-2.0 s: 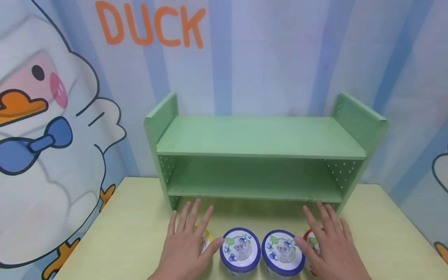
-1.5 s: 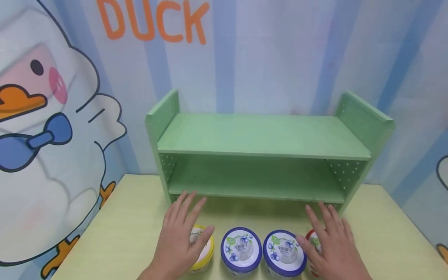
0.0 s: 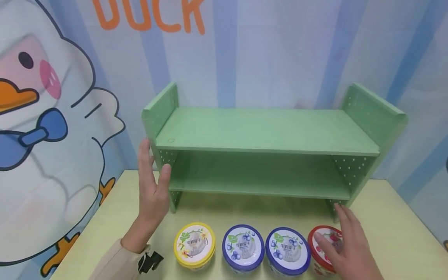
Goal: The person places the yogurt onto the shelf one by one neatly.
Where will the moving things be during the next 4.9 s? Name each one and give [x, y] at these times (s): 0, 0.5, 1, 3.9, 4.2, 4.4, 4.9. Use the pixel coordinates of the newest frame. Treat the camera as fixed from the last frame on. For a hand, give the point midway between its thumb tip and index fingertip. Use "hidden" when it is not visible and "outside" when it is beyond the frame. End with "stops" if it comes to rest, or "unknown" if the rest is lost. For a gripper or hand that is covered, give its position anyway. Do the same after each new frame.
left hand: [164, 152] [156, 133] [157, 127] [159, 107] [159, 108] stops

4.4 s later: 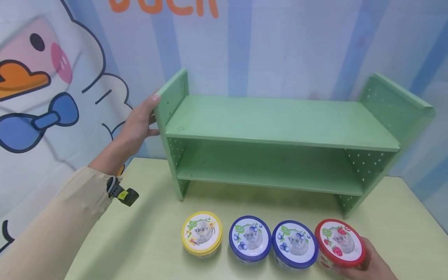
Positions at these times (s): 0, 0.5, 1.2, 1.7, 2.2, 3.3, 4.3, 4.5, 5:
red-lidded strawberry yogurt cup: [339, 245] [340, 245] [346, 237] [352, 229] [355, 222] [359, 203] [367, 190] [369, 185] [376, 177]
right hand: [330, 241] [331, 240] [336, 232] [342, 223] [346, 217] [347, 198] [355, 187] [356, 185] [361, 178]

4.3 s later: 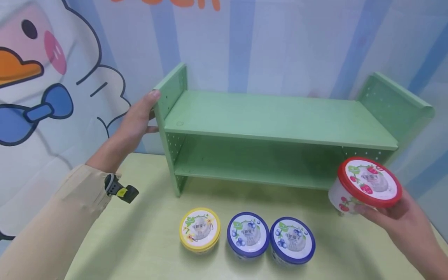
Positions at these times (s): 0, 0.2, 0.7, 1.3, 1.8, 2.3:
red-lidded strawberry yogurt cup: [365, 187] [367, 183] [374, 176] [383, 164] [387, 150] hidden
right hand: [353, 185] [354, 183] [359, 176] [367, 167] [371, 154] unknown

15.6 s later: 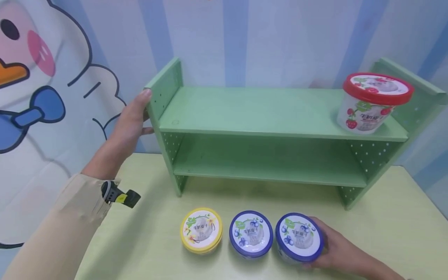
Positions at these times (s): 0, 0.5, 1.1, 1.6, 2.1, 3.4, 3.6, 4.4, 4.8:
blue-lidded blueberry yogurt cup: [299, 240] [308, 229] [321, 217] [327, 210] [338, 202] [349, 185] [351, 182] [350, 169] [343, 165]
right hand: [295, 232] [303, 224] [315, 214] [320, 207] [329, 202] [343, 185] [343, 182] [341, 172] [335, 169]

